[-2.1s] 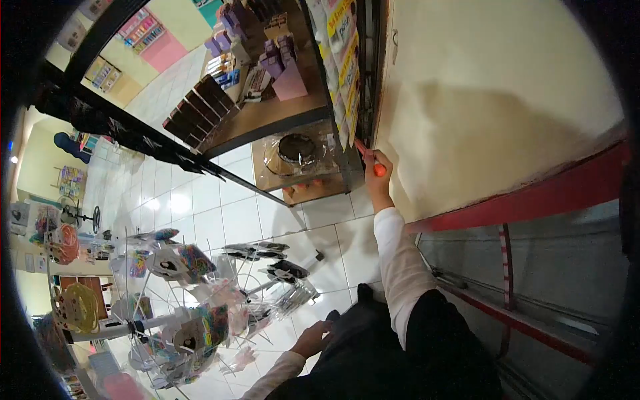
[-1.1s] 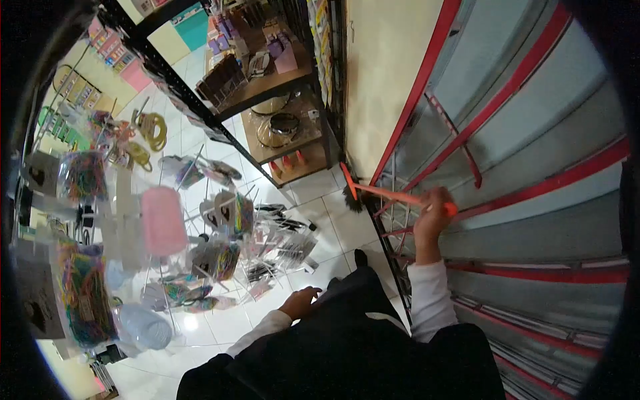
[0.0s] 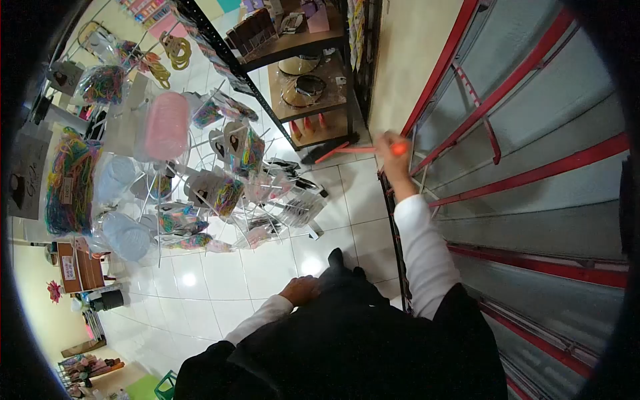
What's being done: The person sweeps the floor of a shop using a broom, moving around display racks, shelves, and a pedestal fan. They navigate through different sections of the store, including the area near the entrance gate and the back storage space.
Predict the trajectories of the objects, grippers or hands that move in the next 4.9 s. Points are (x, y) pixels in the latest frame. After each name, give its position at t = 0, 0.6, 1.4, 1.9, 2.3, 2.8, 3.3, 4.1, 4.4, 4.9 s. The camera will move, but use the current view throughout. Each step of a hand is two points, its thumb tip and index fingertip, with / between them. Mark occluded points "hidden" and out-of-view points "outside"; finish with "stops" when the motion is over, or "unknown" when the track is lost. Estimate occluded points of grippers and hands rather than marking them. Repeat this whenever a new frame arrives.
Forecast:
orange broom with black bristles: (358, 150) (400, 227) (405, 262) (362, 332) (341, 328) outside (345, 379) outside (259, 386) outside
left hand: (319, 292)/(317, 283) (327, 296)/(322, 289) (315, 302)/(314, 294) (265, 297)/(268, 288) (260, 309)/(264, 300) (259, 327)/(263, 319) (242, 293)/(249, 285) (237, 297)/(245, 291) (228, 300)/(237, 294) (225, 338)/(240, 344)
right hand: (379, 134)/(383, 149) (449, 215)/(447, 235) (444, 269)/(435, 283) (431, 358)/(422, 367) (367, 348)/(360, 354) outside outside outside outside outside

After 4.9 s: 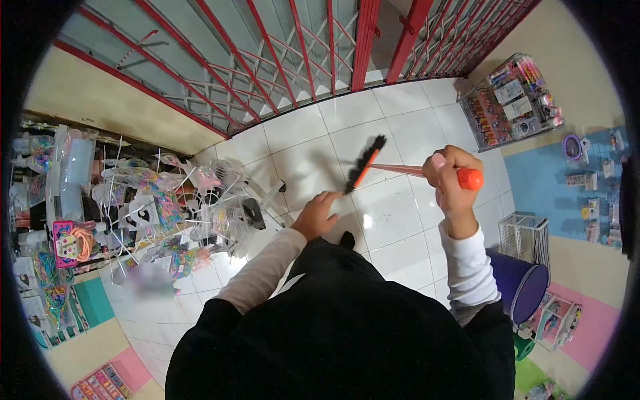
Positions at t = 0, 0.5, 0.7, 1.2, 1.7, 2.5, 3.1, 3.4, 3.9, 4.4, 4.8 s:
orange broom with black bristles: (402, 169) (324, 228) (332, 245) (376, 347) outside outside outside outside outside outside outside
left hand: (339, 219)/(339, 194) (337, 248)/(337, 223) (336, 258)/(340, 237) (369, 321)/(376, 317) (364, 398)/(361, 387) outside outside outside outside outside outside
right hand: (431, 158)/(446, 180) (312, 272)/(326, 274) (293, 300)/(306, 298) outside outside outside outside outside outside outside outside

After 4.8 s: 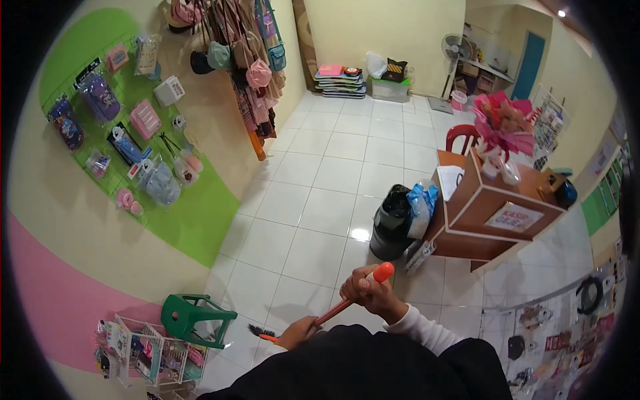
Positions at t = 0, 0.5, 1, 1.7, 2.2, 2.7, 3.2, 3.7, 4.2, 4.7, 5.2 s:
orange broom with black bristles: (322, 319) (312, 197) (331, 125) (370, 80) (400, 67) (428, 64) (441, 62) (449, 56) (444, 52) (433, 49) (414, 60)
left hand: (318, 328)/(319, 322) (311, 224)/(314, 222) (330, 151)/(330, 151) (367, 100)/(366, 102) (399, 83)/(396, 84) (426, 79)/(424, 80) (439, 75)/(437, 76) (449, 68)/(449, 68) (445, 62)/(444, 62) (435, 60)/(434, 59) (417, 61)/(416, 62)
right hand: (360, 281)/(365, 294) (334, 147)/(338, 161) (356, 88)/(357, 99) (389, 57)/(389, 62) (415, 51)/(416, 55) (444, 49)/(444, 54) (454, 48)/(455, 52) (460, 44)/(460, 47) (450, 43)/(452, 43) (436, 38)/(437, 38) (428, 66)/(428, 68)

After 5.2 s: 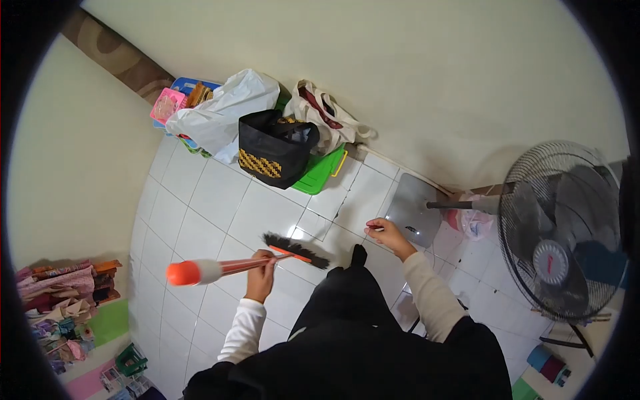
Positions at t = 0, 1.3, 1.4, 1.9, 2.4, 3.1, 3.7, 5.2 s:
orange broom with black bristles: (250, 264) (247, 240) (251, 235) (246, 232) (266, 237) (412, 293) (483, 308) (476, 307)
small scrap of litter: hidden (349, 179) (349, 181) (355, 210) (395, 253) (520, 308) (579, 261) hidden
left hand: (273, 259)/(272, 258) (217, 236)/(223, 241) (225, 231)/(229, 237) (246, 229)/(247, 235) (278, 237)/(274, 240) (422, 296)/(414, 290) (487, 310)/(481, 307) (478, 311)/(475, 308)
right hand: (365, 230)/(368, 226) (340, 183)/(340, 180) (341, 186)/(341, 184) (357, 209)/(357, 207) (398, 248)/(398, 245) (524, 309)/(524, 305) (584, 261)/(584, 256) (557, 228)/(557, 224)

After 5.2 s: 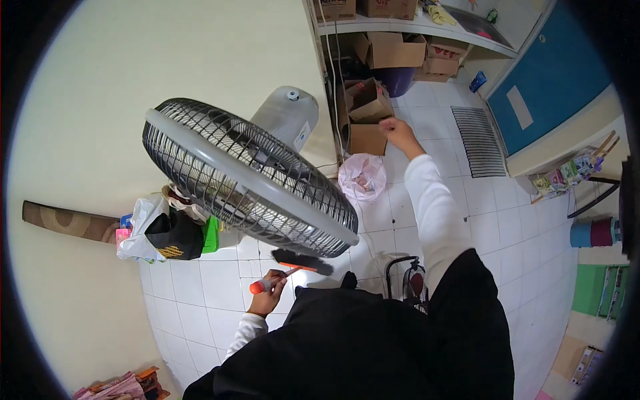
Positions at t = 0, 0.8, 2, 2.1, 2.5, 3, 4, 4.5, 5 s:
orange broom with black bristles: (280, 278) (301, 351) (357, 316) (352, 310) (356, 329) (357, 343) (333, 380) (343, 337) (271, 362)
left hand: (286, 281)/(284, 279) (313, 338)/(319, 333) (356, 310)/(363, 309) (356, 305)/(361, 302) (363, 325)/(367, 321) (369, 338)/(369, 331) (361, 372)/(350, 365) (368, 322)/(356, 320) (292, 351)/(284, 352)
right hand: (380, 128)/(380, 124) outside (335, 359)/(341, 362) (333, 352)/(340, 356) (343, 366)/(349, 371) (349, 380)/(353, 385) outside (332, 372)/(337, 377) (265, 391)/(271, 391)

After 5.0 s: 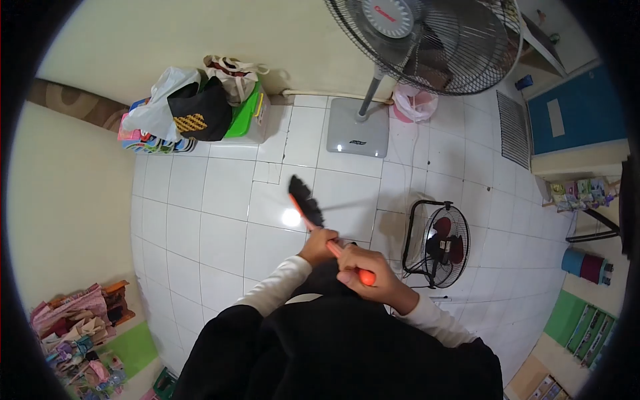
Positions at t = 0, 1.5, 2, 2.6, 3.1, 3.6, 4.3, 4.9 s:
orange broom with black bristles: (328, 243) (227, 207) (213, 125) (222, 117) (189, 175) (156, 213) (137, 247) (149, 276)
left hand: (343, 243)/(330, 245) (254, 212)/(249, 216) (267, 129)/(261, 133) (259, 124)/(253, 128) (221, 166)/(219, 174) (188, 197)/(190, 203) (165, 226)/(164, 236) (171, 258)/(174, 265)
right hand: (340, 274)/(349, 274) (218, 207)/(225, 212) (213, 10)/(227, 42) (198, 97)/(207, 92) (182, 127)/(187, 134) (128, 227)/(130, 219) (105, 237)/(111, 236) (127, 286)/(128, 282)

